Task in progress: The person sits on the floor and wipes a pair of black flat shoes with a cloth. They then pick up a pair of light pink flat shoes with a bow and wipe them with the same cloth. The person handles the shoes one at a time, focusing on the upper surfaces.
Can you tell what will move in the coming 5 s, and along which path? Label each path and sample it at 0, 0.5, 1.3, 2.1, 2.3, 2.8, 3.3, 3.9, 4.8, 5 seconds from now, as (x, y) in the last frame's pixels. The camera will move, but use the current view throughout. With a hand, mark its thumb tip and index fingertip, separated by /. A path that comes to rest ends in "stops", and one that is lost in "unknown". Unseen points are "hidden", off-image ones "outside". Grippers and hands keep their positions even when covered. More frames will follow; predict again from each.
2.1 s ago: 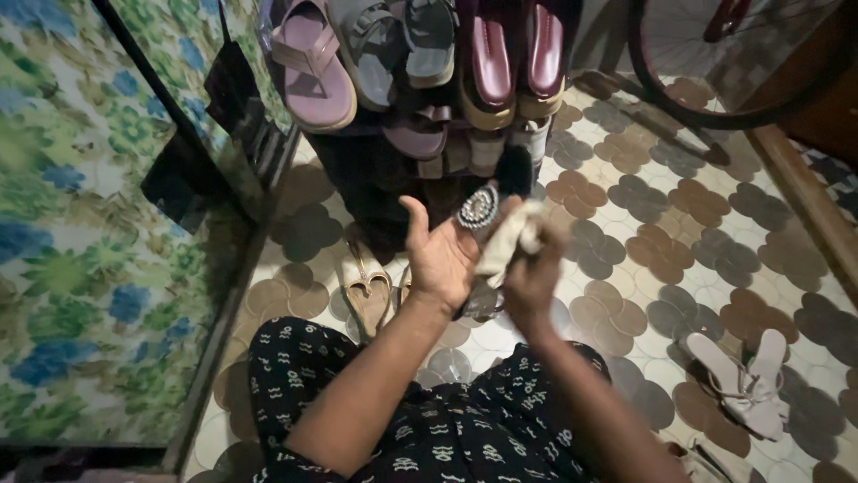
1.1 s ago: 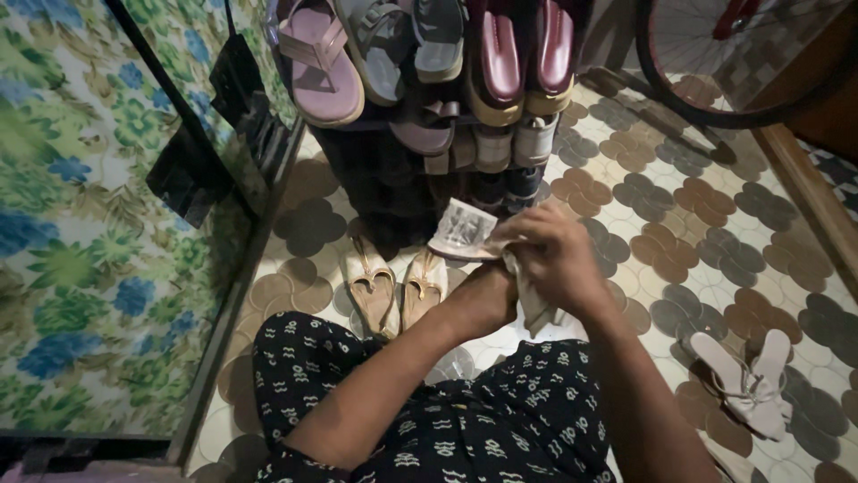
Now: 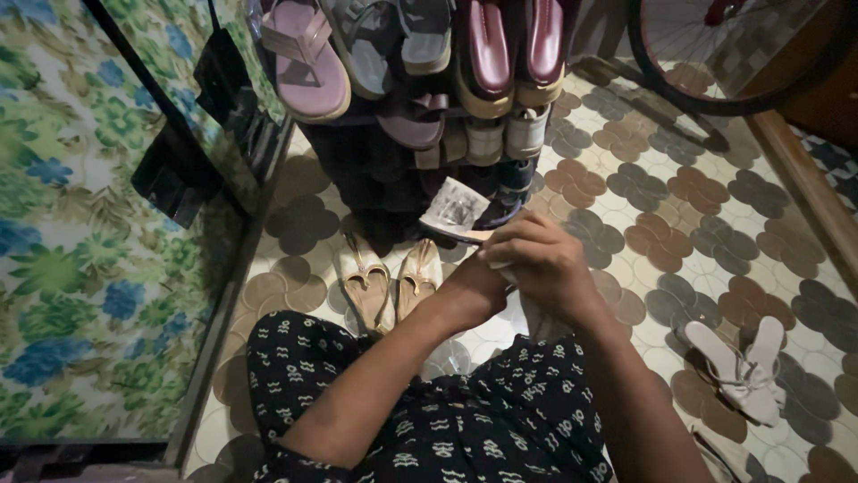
black shiny sandal with jewelled buckle and clear heel: (469, 221) (480, 228) (499, 230) (484, 266) (488, 264) (473, 229) (507, 235) (524, 254) (525, 251) (511, 245)
cream wiping cloth: (526, 293) (564, 252) (539, 235) (504, 263) (513, 243) (478, 242) (523, 253) (527, 229) (529, 226) (512, 227)
left hand: (506, 285)/(526, 273) (497, 241)/(506, 202) (518, 270)/(507, 261) (466, 307)/(480, 279) (466, 294)/(485, 289) (471, 253)/(485, 249) (512, 272)/(511, 259) (528, 283)/(533, 284) (529, 276)/(540, 270) (513, 262)/(527, 267)
right hand: (495, 267)/(490, 257) (576, 245)/(588, 227) (557, 240)/(556, 230) (539, 256)/(514, 239) (558, 218)/(545, 204) (480, 276)/(484, 250) (537, 251)/(531, 241) (583, 223)/(528, 213) (578, 223)/(530, 216) (537, 249)/(522, 242)

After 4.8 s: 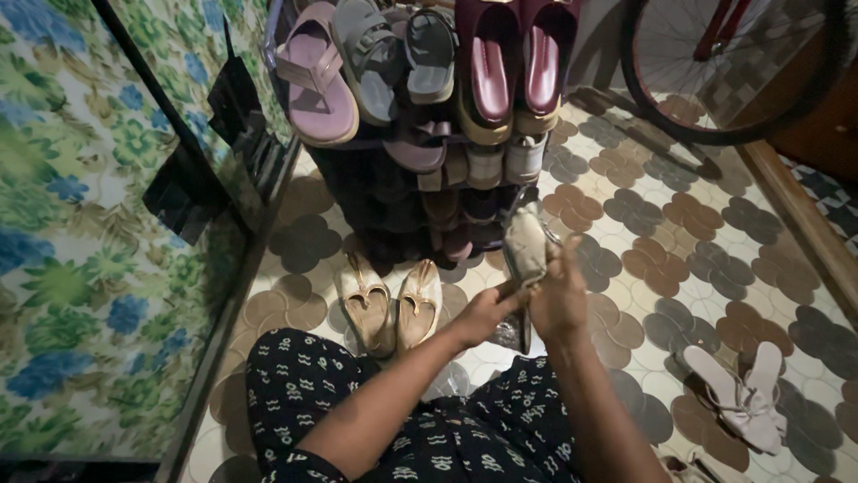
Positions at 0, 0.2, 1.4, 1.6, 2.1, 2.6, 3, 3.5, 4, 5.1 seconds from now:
black shiny sandal with jewelled buckle and clear heel: (523, 268) (509, 263) (500, 278) (484, 259) (488, 257) (486, 245) (497, 265) (489, 238) (498, 243) (449, 139)
cream wiping cloth: (527, 244) (511, 245) (507, 242) (489, 257) (502, 247) (488, 250) (512, 246) (501, 273) (497, 213) (506, 174)
left hand: (527, 293)/(538, 287) (511, 279)/(525, 284) (503, 287)/(510, 309) (485, 277)/(486, 299) (494, 287)/(494, 294) (490, 278)/(494, 278) (504, 299)/(492, 304) (491, 269)/(496, 266) (490, 250)/(496, 273) (425, 145)/(461, 152)
right hand: (574, 242)/(528, 234) (535, 266)/(520, 259) (507, 274)/(507, 264) (508, 288)/(500, 270) (508, 271)/(509, 255) (501, 283)/(493, 269) (502, 275)/(506, 260) (522, 283)/(508, 253) (510, 265)/(500, 232) (509, 189)/(515, 173)

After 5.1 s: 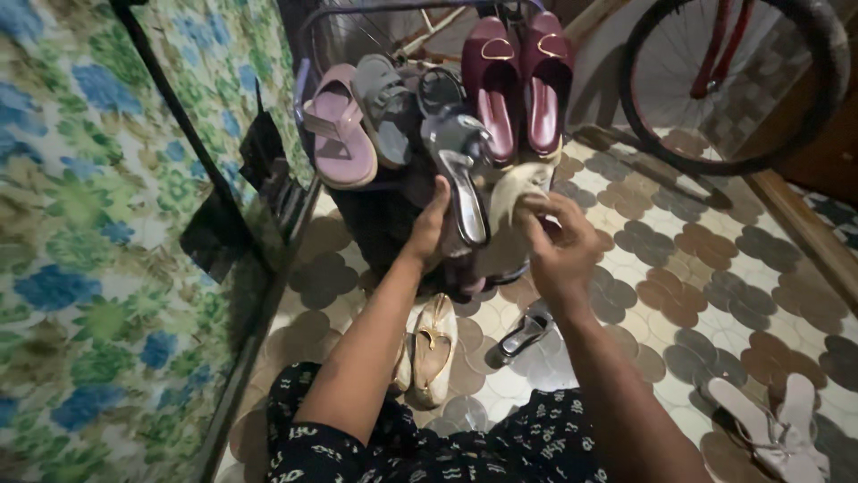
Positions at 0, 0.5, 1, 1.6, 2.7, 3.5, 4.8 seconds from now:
black shiny sandal with jewelled buckle and clear heel: (460, 174) (503, 210) (516, 183) (517, 201) (588, 333) (589, 298) (605, 338)
black shiny sandal with jewelled buckle and clear heel: (523, 334) (523, 334) (523, 334) (523, 334) (542, 302) (561, 289) (604, 283)
cream wiping cloth: (513, 204) (518, 179) (508, 164) (542, 292) (577, 398) hidden (701, 418)
left hand: (437, 181)/(471, 186) (486, 239)/(498, 221) (486, 218)/(508, 229) (487, 210)/(513, 225) (522, 343)/(505, 317) (543, 313)/(538, 313) (634, 365)/(647, 351)
right hand: (517, 217)/(522, 203) (478, 194)/(489, 180) (465, 231)/(497, 169) (562, 269)/(549, 276) (593, 340)/(590, 352) (574, 311)/(587, 316) (703, 416)/(719, 408)

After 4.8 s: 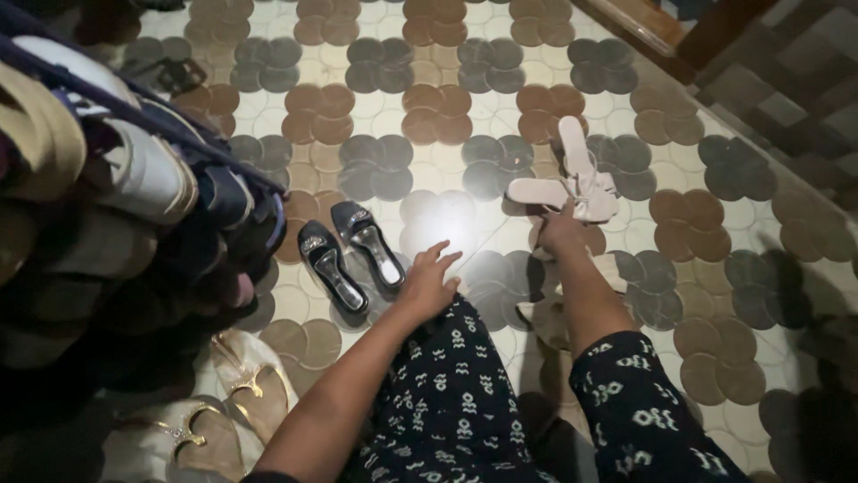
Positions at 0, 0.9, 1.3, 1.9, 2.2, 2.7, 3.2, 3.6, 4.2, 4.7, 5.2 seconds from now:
light pink sandal with bow: (560, 197) (499, 193) (435, 189) (221, 386) (140, 396) (172, 362) (133, 367) (68, 414) (25, 459) outside outside
cream wiping cloth: (542, 239) (502, 226) (496, 234) (260, 397) outside outside outside outside outside outside outside
left hand: (457, 283)/(460, 255) (461, 288)/(464, 256) (317, 251)/(297, 227) outside/(236, 437) outside/(144, 435) (120, 469)/(189, 414) (91, 475)/(161, 418) outside/(94, 452) outside outside outside
right hand: (542, 237)/(549, 216) (506, 202)/(509, 200) (475, 202)/(474, 196) (189, 353)/(188, 336) outside/(47, 477) outside outside outside outside outside outside

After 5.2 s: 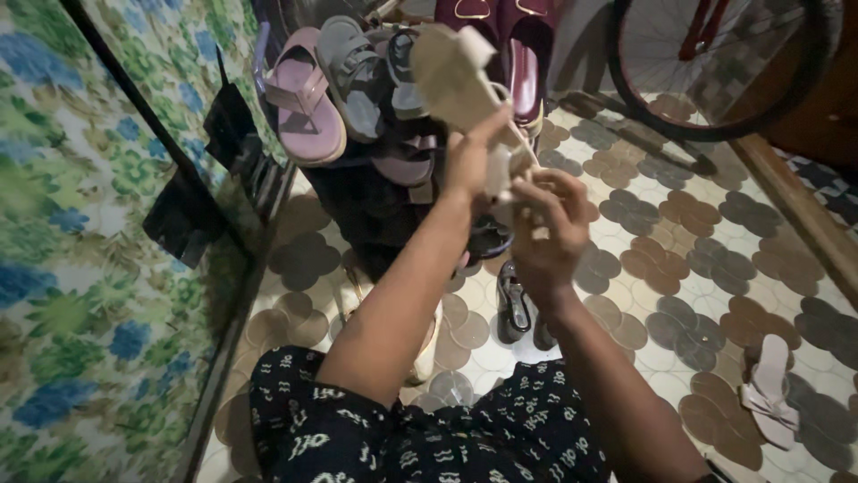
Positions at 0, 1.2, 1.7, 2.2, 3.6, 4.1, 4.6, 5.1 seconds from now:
light pink sandal with bow: (476, 107) (502, 166) (525, 155) (526, 173) (526, 160) (526, 152) (524, 173) (496, 159)
cream wiping cloth: (516, 192) (507, 154) (524, 232) (530, 250) (515, 174) (533, 171) (523, 193) (500, 173)
left hand: (502, 114)/(491, 117) (482, 197)/(499, 180) (509, 182)/(500, 156) (458, 182)/(509, 204) (497, 215)/(499, 221) (501, 209)/(502, 209) (496, 225)/(501, 223) (467, 196)/(486, 229)
right hand: (519, 205)/(516, 185) (506, 143)/(507, 132) (521, 174)/(519, 170) (540, 179)/(529, 167) (493, 178)/(529, 154) (522, 191)/(527, 167) (511, 214)/(504, 174) (477, 225)/(494, 182)

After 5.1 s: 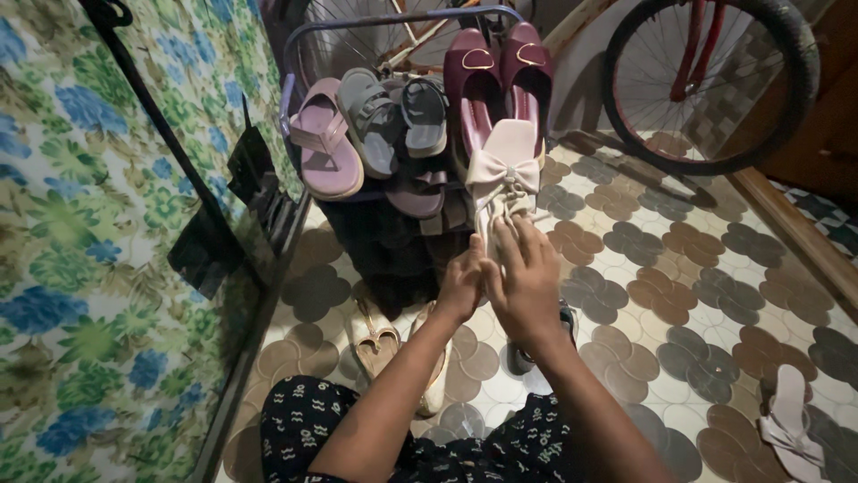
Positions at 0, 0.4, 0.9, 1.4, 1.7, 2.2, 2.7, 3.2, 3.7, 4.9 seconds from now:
light pink sandal with bow: (501, 199) (538, 218) (521, 209) (524, 214) (479, 211) (506, 246) (513, 253) (514, 245) (495, 262) (488, 241)
cream wiping cloth: (507, 212) (533, 215) (523, 223) (512, 231) (536, 258) (541, 236) (552, 266) (538, 246) (537, 264) (540, 211)
left hand: (475, 234)/(494, 264) (516, 273)/(514, 272) (504, 270)/(510, 266) (489, 255)/(509, 275) (481, 247)/(487, 255) (479, 260)/(479, 245) (494, 263)/(493, 241) (488, 257)/(486, 238) (475, 270)/(485, 255) (463, 255)/(473, 264)
right hand: (486, 261)/(502, 221) (480, 229)/(535, 212) (487, 254)/(493, 224) (508, 246)/(518, 232) (542, 259)/(548, 246) (553, 228)/(551, 218) (560, 245)/(548, 239) (531, 250)/(534, 217) (538, 252)/(522, 239) (538, 260)/(514, 225)

